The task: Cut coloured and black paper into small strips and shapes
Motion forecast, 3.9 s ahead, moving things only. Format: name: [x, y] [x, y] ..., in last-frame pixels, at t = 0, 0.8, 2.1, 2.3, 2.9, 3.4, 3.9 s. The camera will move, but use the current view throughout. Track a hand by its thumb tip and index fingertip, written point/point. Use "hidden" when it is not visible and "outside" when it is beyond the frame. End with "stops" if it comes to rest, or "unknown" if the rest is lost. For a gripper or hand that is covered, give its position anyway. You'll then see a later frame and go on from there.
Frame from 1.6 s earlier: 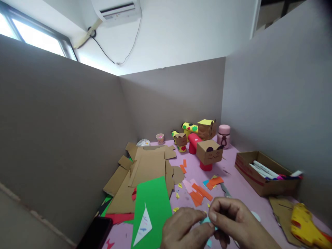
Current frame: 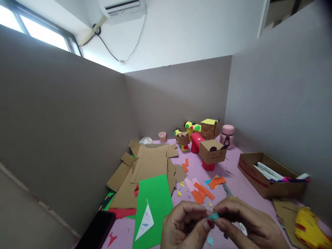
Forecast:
small light blue paper piece: hidden [209, 215] [208, 212] [208, 212] [206, 211] stops

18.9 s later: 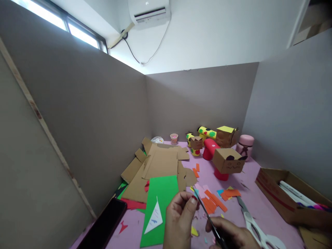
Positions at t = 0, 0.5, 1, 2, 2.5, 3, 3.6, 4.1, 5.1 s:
black-handled scissors: hidden hidden [239, 211] [314, 204] [329, 204] [320, 204] [313, 208] [311, 209] [297, 210]
left hand: [198, 196]/[196, 203] [196, 196]/[195, 203] [195, 194]/[194, 199] [231, 218]/[237, 227] [214, 224]/[218, 228] [216, 217]/[222, 217] [189, 225]/[192, 231] [189, 212]/[191, 218] outside/[207, 220]

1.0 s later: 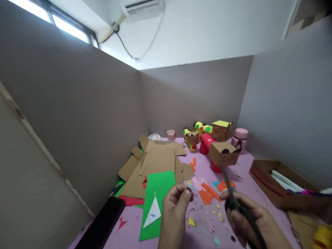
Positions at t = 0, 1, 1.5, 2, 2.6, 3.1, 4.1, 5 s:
black-handled scissors: [233, 202] [302, 190] [315, 190] [306, 191] [300, 194] [298, 195] [286, 197] outside
left hand: [190, 188]/[190, 193] [226, 208]/[231, 216] [209, 215]/[214, 218] [212, 208]/[217, 208] [186, 218]/[189, 223] [186, 206]/[188, 211] [206, 244]/[203, 212] [220, 182]/[218, 178]
right hand: [225, 207]/[217, 203] [291, 190]/[275, 178] [303, 191]/[286, 180] [297, 192]/[280, 180] [287, 195]/[273, 181] [286, 197]/[272, 184] [272, 199]/[264, 187] [326, 184]/[307, 174]

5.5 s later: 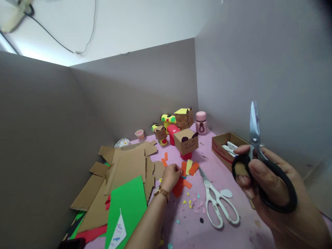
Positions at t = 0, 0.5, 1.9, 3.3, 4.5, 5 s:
black-handled scissors: [257, 158] [251, 155] [201, 171] [216, 158] [218, 155] [218, 155]
yellow paper strip: [189, 167] [189, 167] [163, 179] hidden [174, 162] [175, 164]
left hand: [183, 172]/[181, 169] [185, 169]/[182, 165] [166, 176]/[165, 180] unknown
right hand: [246, 162]/[237, 154] [240, 162]/[231, 155] [187, 174]/[190, 167] [205, 160]/[205, 156] stops

